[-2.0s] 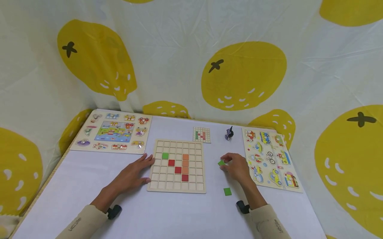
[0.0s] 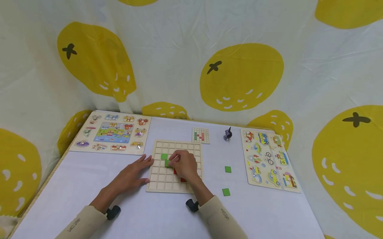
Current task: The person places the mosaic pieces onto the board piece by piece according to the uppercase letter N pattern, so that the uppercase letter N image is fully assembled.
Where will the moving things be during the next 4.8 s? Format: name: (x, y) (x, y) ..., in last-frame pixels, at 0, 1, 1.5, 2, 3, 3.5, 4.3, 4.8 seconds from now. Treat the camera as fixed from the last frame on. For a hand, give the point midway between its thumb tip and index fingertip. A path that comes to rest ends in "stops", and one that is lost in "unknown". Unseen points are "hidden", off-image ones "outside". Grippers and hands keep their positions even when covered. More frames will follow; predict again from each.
green square mosaic tile: (228, 169) (228, 169) (228, 169) (228, 169) (227, 169) (227, 170) (205, 169) (189, 170)
right hand: (172, 163) (168, 163) (188, 160) (215, 164) (229, 170) (229, 171) (210, 168) (195, 168)

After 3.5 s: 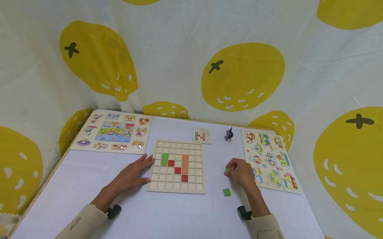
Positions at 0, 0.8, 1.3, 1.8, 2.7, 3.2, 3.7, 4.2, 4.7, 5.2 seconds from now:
green square mosaic tile: (227, 171) (205, 169) (190, 170) (174, 170) (163, 169) stops
right hand: (230, 172) (210, 168) (195, 168) (180, 168) (168, 169) (168, 169) (179, 171) (200, 177) (222, 187) (230, 190)

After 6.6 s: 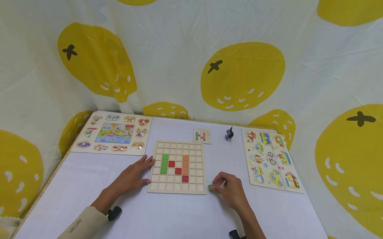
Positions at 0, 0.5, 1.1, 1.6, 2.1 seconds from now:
green square mosaic tile: (211, 187) (196, 186) (176, 181) (165, 178) (162, 178)
right hand: (216, 187) (202, 186) (182, 181) (170, 178) (167, 178)

